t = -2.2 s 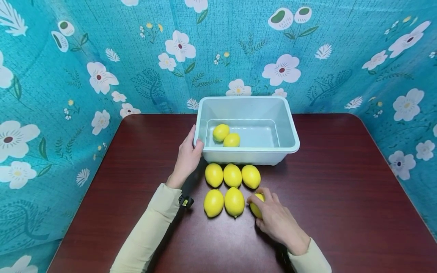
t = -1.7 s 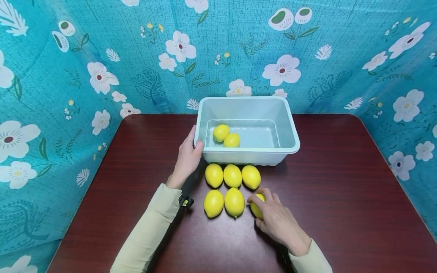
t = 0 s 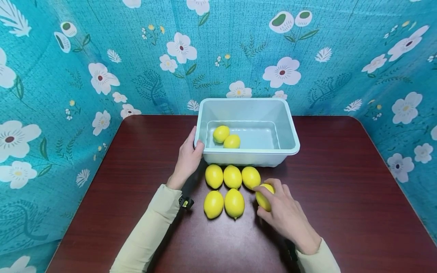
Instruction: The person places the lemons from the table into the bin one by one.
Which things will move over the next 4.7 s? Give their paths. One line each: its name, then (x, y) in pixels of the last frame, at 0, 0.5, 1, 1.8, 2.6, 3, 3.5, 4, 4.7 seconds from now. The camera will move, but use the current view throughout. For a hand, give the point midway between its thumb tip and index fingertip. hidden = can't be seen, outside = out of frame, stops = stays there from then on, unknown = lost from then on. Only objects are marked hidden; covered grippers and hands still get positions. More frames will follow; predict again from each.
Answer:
yellow lemon: (265, 196) (267, 192) (269, 184) (272, 172) (276, 157) (276, 151) (275, 146) (273, 142) (268, 140)
right hand: (261, 201) (263, 195) (264, 188) (268, 174) (274, 158) (273, 153) (272, 147) (270, 143) (265, 140)

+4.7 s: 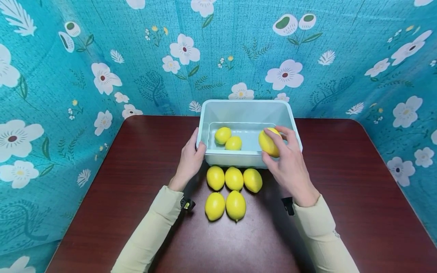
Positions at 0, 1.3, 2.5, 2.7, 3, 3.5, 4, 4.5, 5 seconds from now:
yellow lemon: (271, 142) (264, 140) (251, 139) stops
right hand: (268, 142) (263, 139) (266, 146) (266, 148) (266, 150) (265, 158) (260, 173) (254, 178) (250, 180)

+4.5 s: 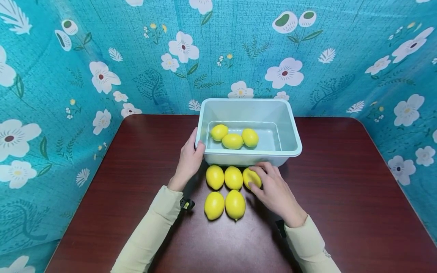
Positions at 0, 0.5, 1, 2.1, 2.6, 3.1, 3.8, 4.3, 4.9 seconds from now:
yellow lemon: (252, 179) (252, 179) (251, 177) (254, 179) (260, 181) stops
right hand: (254, 177) (250, 179) (249, 179) (253, 183) (258, 186) stops

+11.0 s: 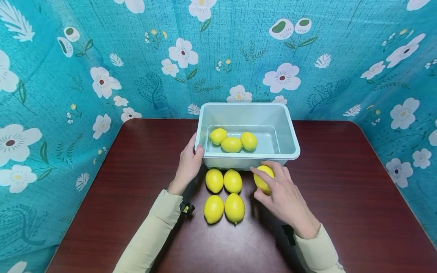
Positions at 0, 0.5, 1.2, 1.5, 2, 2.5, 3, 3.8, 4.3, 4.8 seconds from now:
yellow lemon: (264, 179) (268, 173) (270, 165) (271, 165) (266, 149) (266, 142) (266, 140) (264, 137) (261, 138) (246, 137)
right hand: (259, 182) (262, 175) (266, 167) (267, 164) (271, 152) (276, 145) (276, 141) stops

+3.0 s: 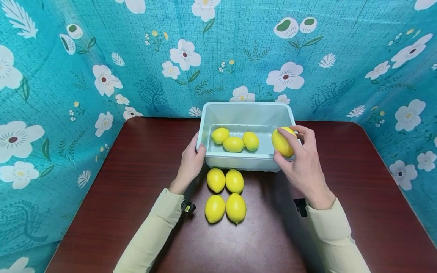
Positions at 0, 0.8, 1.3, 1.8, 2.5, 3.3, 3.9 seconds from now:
yellow lemon: (284, 142) (278, 139) (275, 140) (258, 137) stops
right hand: (282, 142) (279, 140) (279, 141) (280, 141) (271, 152) (258, 167) (239, 191)

